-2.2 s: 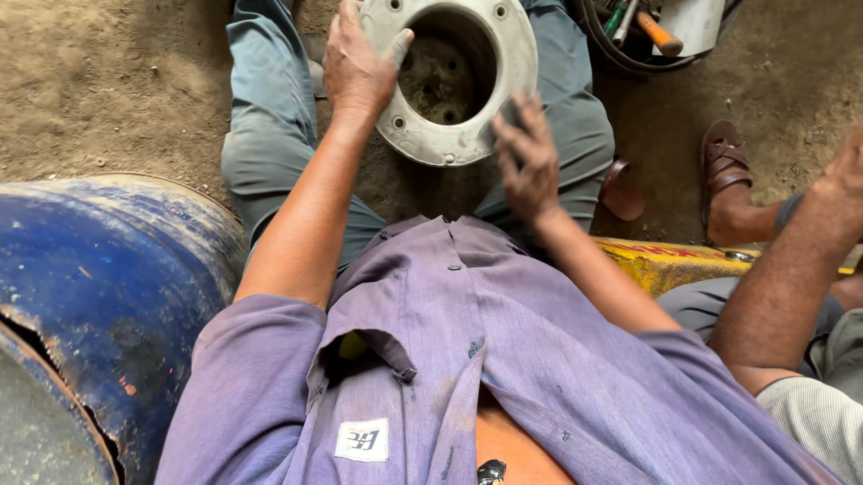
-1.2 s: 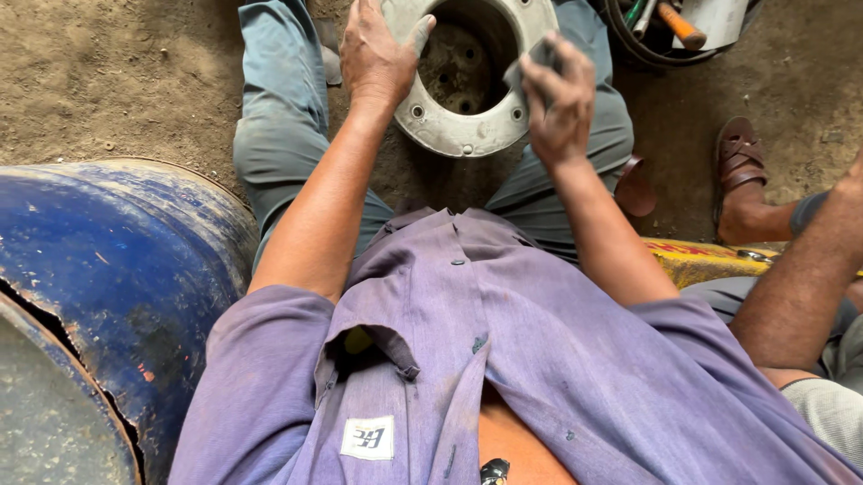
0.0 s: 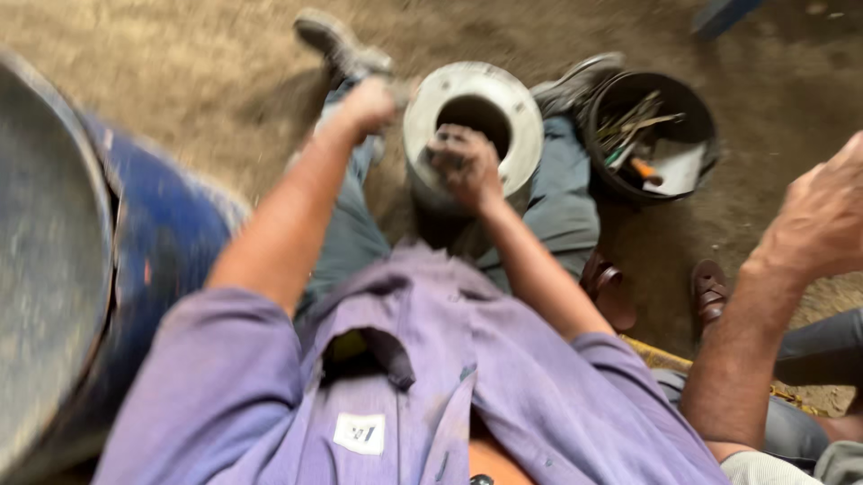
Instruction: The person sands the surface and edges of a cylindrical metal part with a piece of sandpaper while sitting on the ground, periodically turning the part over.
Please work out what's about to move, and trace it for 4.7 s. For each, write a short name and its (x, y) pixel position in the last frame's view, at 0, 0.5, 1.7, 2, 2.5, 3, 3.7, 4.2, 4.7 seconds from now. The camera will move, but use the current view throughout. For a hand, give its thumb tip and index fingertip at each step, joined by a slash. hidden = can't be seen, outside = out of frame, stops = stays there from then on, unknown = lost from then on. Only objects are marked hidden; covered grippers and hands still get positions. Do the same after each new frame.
cylindrical metal part with flange: (473, 135) (473, 135) (465, 68) (457, 63) (460, 84) (463, 88) (456, 74) (466, 74) (458, 80)
piece of sandpaper: (442, 143) (453, 124) (431, 100) (488, 66) (504, 62) (509, 65) (549, 92) (461, 59) (541, 87)
left hand: (405, 104)/(384, 86) (429, 123)/(398, 96) (459, 159)/(418, 109) (468, 156)/(415, 95) (457, 141)/(436, 95) (466, 149)/(443, 91) (460, 149)/(446, 91) stops
right hand: (436, 163)/(433, 146) (450, 131)/(446, 115) (430, 97)/(425, 86) (472, 51)/(479, 35) (490, 56)/(493, 46) (500, 57)/(499, 54) (539, 88)/(543, 79) (452, 82)/(451, 70) (521, 93)/(526, 75)

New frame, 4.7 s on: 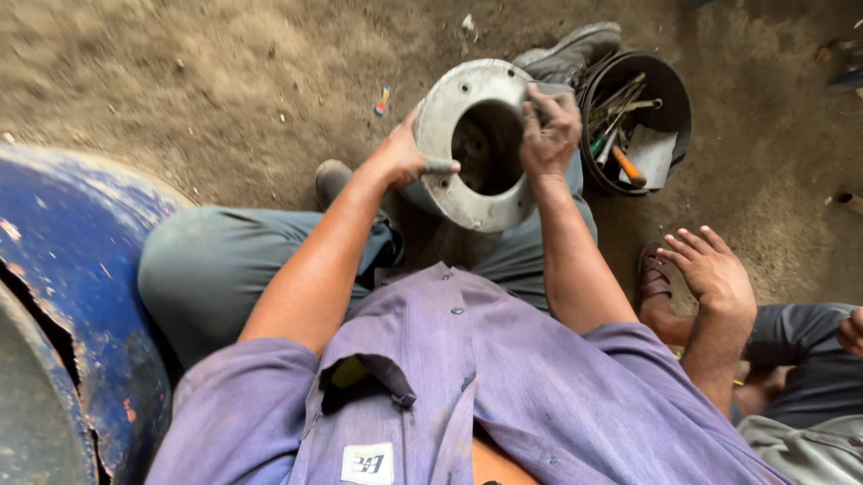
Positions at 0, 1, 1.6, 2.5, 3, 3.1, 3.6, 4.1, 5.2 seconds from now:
cylindrical metal part with flange: (485, 145) (488, 158) (481, 135) (485, 138) (483, 135) (483, 134) (483, 132) (491, 129) (479, 135)
piece of sandpaper: (547, 100) (451, 117) (490, 60) (548, 127) (459, 173) (472, 189) (463, 176) (458, 149) (510, 143)
left hand: (454, 171)/(432, 99) (389, 108)/(433, 116) (406, 104)/(422, 87) (444, 110)/(427, 82) (441, 106)/(427, 88) (444, 108)/(425, 84) (440, 106)/(428, 81) (433, 92)/(431, 77) (427, 94)/(427, 84)
right hand: (525, 104)/(531, 85) (433, 153)/(427, 130) (468, 79)/(468, 59) (531, 133)/(532, 114) (449, 187)/(457, 155) (457, 209)/(465, 165) (447, 181)/(465, 177) (467, 143)/(456, 125) (521, 170)/(491, 151)

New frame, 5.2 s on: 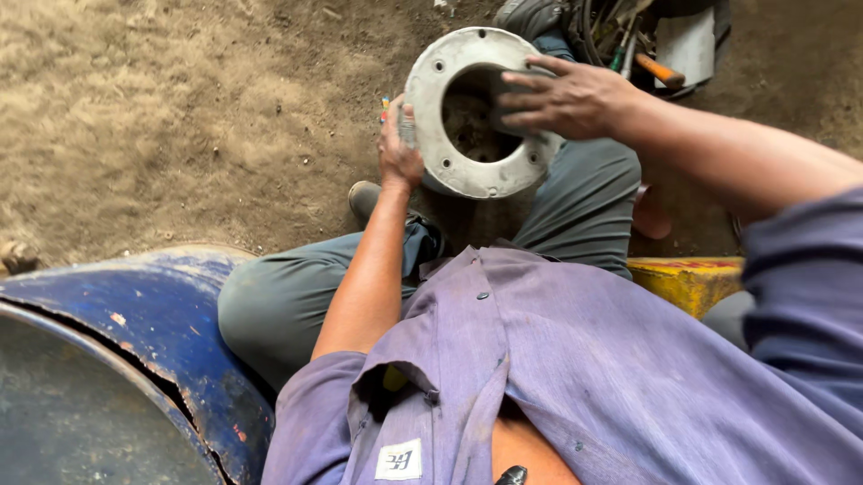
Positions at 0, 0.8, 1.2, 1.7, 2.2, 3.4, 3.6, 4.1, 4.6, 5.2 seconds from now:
cylindrical metal part with flange: (483, 113) (504, 109) (486, 114) (480, 114) (497, 106) (474, 120) (461, 123) (472, 115) (468, 131) (468, 107)
piece of sandpaper: (519, 102) (611, 127) (568, 163) (561, 163) (600, 97) (515, 37) (502, 82) (534, 40) (517, 62) (507, 75)
left hand: (411, 107)/(412, 94) (539, 139)/(511, 100) (558, 139)/(527, 136) (467, 83)/(442, 86) (478, 91)/(466, 96) (472, 128)/(485, 140) (471, 131)/(486, 138) (470, 126)/(484, 137) (453, 117)/(485, 129) (466, 126)/(482, 152)
right hand: (542, 123)/(504, 120) (629, 142)/(623, 127) (579, 176)/(573, 163) (575, 175)/(562, 162) (605, 126)/(615, 86) (510, 39)/(501, 48) (506, 77)/(498, 74) (535, 34)/(525, 30) (515, 66)/(502, 65) (510, 85)/(500, 70)

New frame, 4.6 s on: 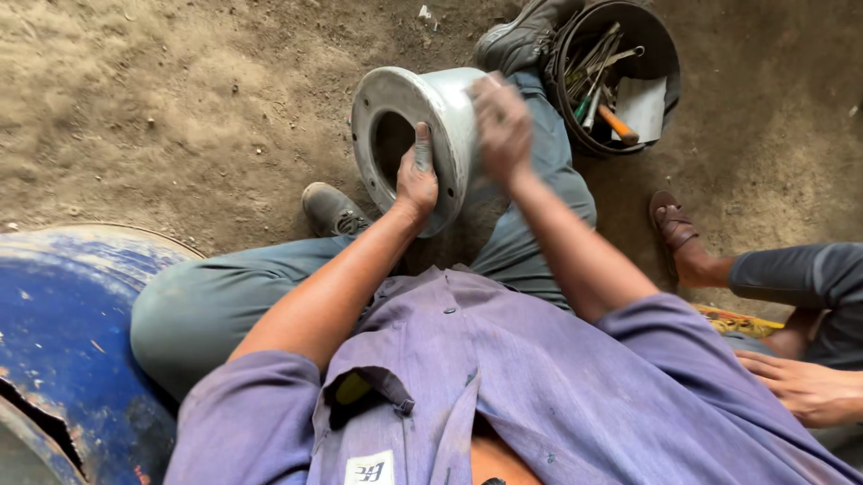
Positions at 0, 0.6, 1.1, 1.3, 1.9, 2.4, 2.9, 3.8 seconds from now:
cylindrical metal part with flange: (431, 145) (435, 123) (447, 137) (434, 138) (444, 140) (435, 139) (437, 139) (444, 137)
piece of sandpaper: (485, 89) (474, 99) (519, 82) (456, 96) (506, 86) (480, 90) (494, 100) (508, 92)
left hand: (418, 130)/(448, 146) (429, 141)/(443, 168) (427, 130)/(452, 165) (424, 135)/(454, 165) (433, 136)/(452, 166) (429, 134)/(455, 164) (429, 134)/(451, 165) (444, 140)/(441, 177)
right hand: (483, 92)/(472, 90) (476, 110)/(468, 94) (502, 80)/(496, 85) (466, 110)/(459, 106) (498, 90)/(495, 87) (477, 97)/(476, 90) (481, 110)/(479, 109) (504, 100)/(505, 89)

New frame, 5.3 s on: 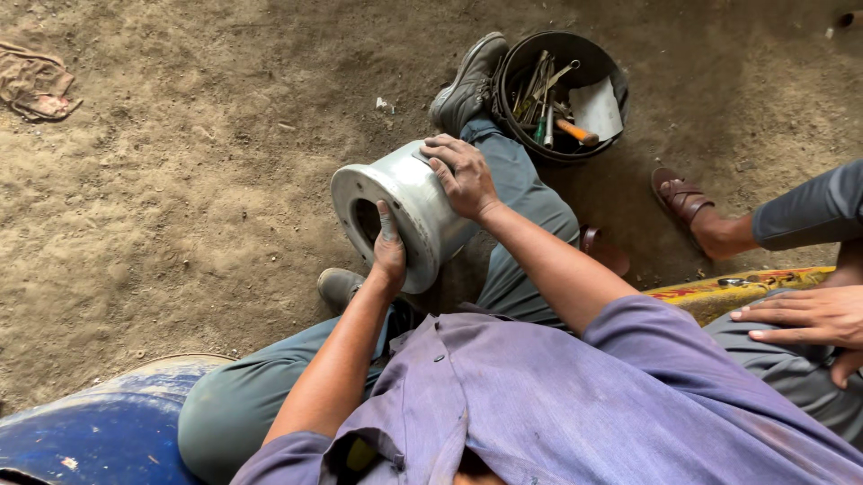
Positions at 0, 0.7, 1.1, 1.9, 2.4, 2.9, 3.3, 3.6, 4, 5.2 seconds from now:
cylindrical metal part with flange: (402, 213) (404, 204) (405, 205) (405, 197) (416, 195) (418, 198) (423, 206) (419, 196) (418, 209) (395, 178)
piece of sandpaper: (425, 156) (424, 151) (423, 150) (438, 158) (435, 154) (435, 168) (453, 201) (461, 189) (444, 186) (457, 139)
left hand: (378, 204)/(412, 203) (378, 202)/(414, 201) (378, 207)/(407, 202) (388, 203)/(415, 193) (393, 197)/(413, 187) (400, 198)/(418, 201) (410, 196)/(425, 200) (412, 198)/(421, 200) (412, 206)/(416, 213) (376, 185)/(409, 184)
right hand: (430, 159)/(425, 147) (431, 155)/(423, 146) (432, 154)/(424, 145) (443, 174)/(426, 148) (436, 183)/(420, 160) (438, 190)/(423, 169) (444, 231)/(441, 196) (447, 225)/(445, 188) (439, 205)/(431, 181) (459, 151)/(446, 134)

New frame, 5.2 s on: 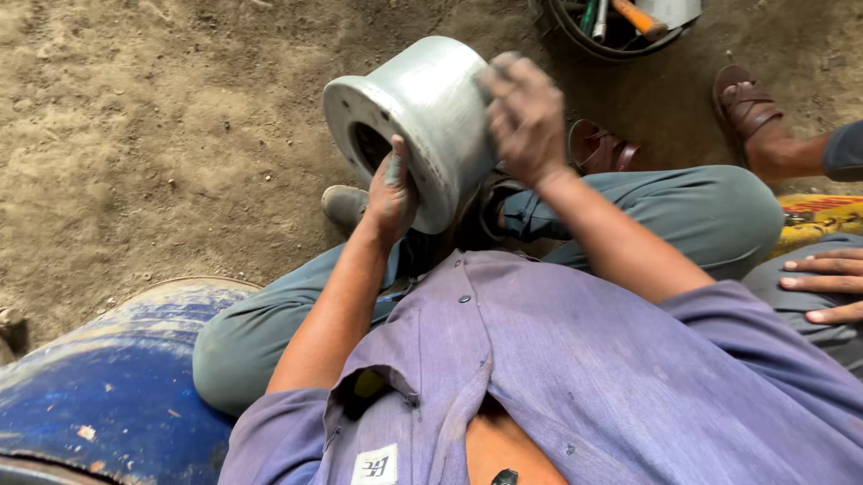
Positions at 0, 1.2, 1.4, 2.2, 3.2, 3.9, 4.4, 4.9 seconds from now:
cylindrical metal part with flange: (415, 128) (425, 153) (424, 148) (414, 159) (431, 166) (429, 163) (426, 165) (436, 162)
piece of sandpaper: (494, 78) (462, 125) (465, 122) (456, 96) (447, 144) (446, 93) (438, 90) (416, 113)
left hand: (393, 138)/(432, 133) (427, 182)/(439, 182) (425, 181)/(433, 182) (467, 243)/(443, 218) (460, 231)/(457, 220) (461, 225)/(452, 217) (459, 224)/(455, 212) (460, 220)/(461, 212)
right hand: (495, 94)/(479, 71) (463, 151)/(450, 126) (466, 147)/(457, 122) (457, 129)/(442, 110) (458, 180)/(437, 155) (446, 101)/(436, 98) (438, 117)/(422, 98) (422, 135)/(397, 121)

